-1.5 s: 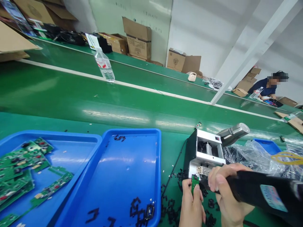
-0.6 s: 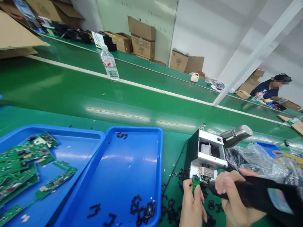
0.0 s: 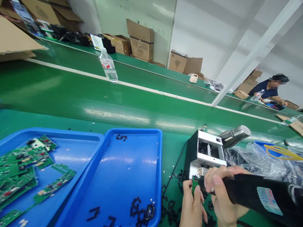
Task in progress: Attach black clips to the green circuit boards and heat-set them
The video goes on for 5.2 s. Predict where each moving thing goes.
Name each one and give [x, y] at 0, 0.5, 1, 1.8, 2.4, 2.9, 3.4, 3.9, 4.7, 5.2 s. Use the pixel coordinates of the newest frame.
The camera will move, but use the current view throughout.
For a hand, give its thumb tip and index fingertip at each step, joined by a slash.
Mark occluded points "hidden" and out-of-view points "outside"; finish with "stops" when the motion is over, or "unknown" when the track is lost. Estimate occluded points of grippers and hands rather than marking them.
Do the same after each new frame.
black electric screwdriver: [258, 194] [269, 193] [229, 167] [229, 167] [229, 167] [229, 167] [229, 167] [229, 167] [237, 182] [255, 182]
green circuit board: [195, 184] [191, 192] [157, 201] [180, 202] [187, 213] [189, 214] [192, 223] outside [191, 197] [195, 186]
small black clip: hidden hidden hidden [195, 204] [196, 203] [197, 206] [199, 210] hidden hidden hidden
left hand: [197, 182]/[197, 188] [196, 189]/[193, 190] [168, 195]/[167, 183] [183, 202]/[178, 192] [186, 217]/[195, 207] unknown
right hand: [217, 174]/[230, 171] [229, 174]/[243, 164] [208, 199]/[211, 196] [195, 204]/[195, 211] [197, 205]/[196, 208] [201, 206]/[198, 207] [203, 210]/[197, 210] [199, 218]/[195, 220] [218, 179]/[226, 164] [220, 166]/[231, 165]

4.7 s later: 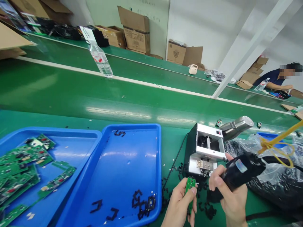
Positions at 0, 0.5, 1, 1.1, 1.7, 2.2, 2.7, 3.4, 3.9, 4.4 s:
black electric screwdriver: [237, 175] [257, 176] [262, 186] [256, 176] [263, 185] [258, 177] [265, 178] [263, 190] [253, 175] [244, 169]
green circuit board: [190, 189] [194, 178] stops
left hand: [197, 183]/[198, 189] [201, 175]/[201, 182] [201, 176]/[201, 180] [201, 176]/[201, 178] [202, 176]/[202, 176] [202, 177]/[199, 175] [201, 176]/[199, 172] [202, 176]/[201, 175] [201, 177]/[199, 172] [203, 178]/[199, 172]
right hand: [217, 172]/[225, 157] [219, 159]/[230, 158] [227, 165]/[240, 165] [223, 161]/[237, 160] [228, 167]/[247, 162] [219, 161]/[236, 156] [223, 160]/[239, 156] [226, 169]/[245, 164] [215, 160]/[229, 155] unknown

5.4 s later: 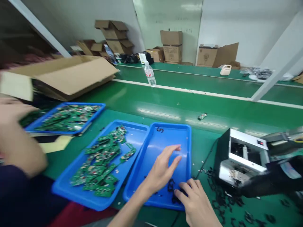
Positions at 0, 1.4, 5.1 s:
black electric screwdriver: [275, 178] [275, 178] outside
green circuit board: [128, 155] [194, 186] [225, 182]
left hand: [179, 154]/[180, 145] [191, 185]/[187, 168] [229, 181]/[231, 193]
right hand: [183, 195]/[175, 193] [208, 190]/[203, 185] [256, 182]/[256, 194]

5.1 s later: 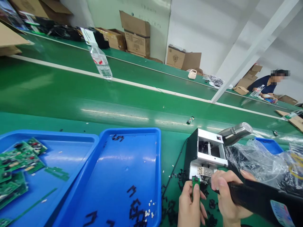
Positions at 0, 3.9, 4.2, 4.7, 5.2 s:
black electric screwdriver: [263, 201] [269, 199] [249, 171] [235, 167] [235, 167]
green circuit board: [196, 185] [196, 184] [183, 204] [171, 202] [176, 191]
left hand: [199, 181]/[200, 192] [199, 184]/[201, 189] [182, 202]/[187, 201] [170, 201]/[175, 189] [178, 200]/[179, 196]
right hand: [220, 177]/[220, 188] [232, 178]/[245, 168] [222, 172]/[233, 162] [194, 214]/[191, 214] [191, 205]/[192, 202]

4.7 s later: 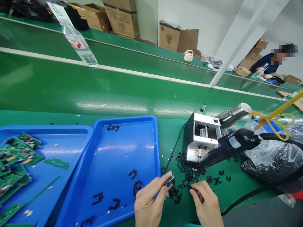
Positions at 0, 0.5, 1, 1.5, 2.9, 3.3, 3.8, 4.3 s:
black electric screwdriver: [230, 146] [230, 146] [230, 146] [230, 146] [230, 146] [230, 146] [256, 164] [255, 167]
green circuit board: [168, 182] [173, 172] [176, 179] [185, 188] [192, 210] [187, 190] [190, 172] hidden
left hand: [167, 181]/[172, 170] [174, 180]/[176, 176] [184, 177]/[178, 172] [191, 189]/[192, 184] [189, 208]/[198, 213] [195, 188]/[193, 192] [195, 168]/[194, 173] unknown
right hand: [192, 189]/[189, 189] [189, 182]/[190, 180] [195, 178]/[192, 183] [197, 178]/[192, 182] [196, 198]/[191, 205] [219, 171]/[227, 164] [222, 158]/[240, 142] [215, 150]/[228, 146]

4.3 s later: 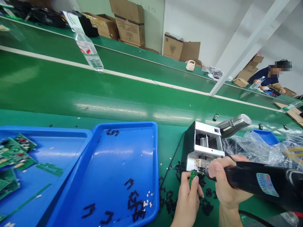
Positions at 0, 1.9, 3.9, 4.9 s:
black electric screwdriver: [258, 182] [247, 194] [264, 189] [262, 189]
green circuit board: hidden [199, 209] [194, 178] [193, 176]
right hand: [218, 162]/[230, 158] [214, 209]/[221, 175] [221, 167]/[236, 162] [225, 170]/[240, 168]

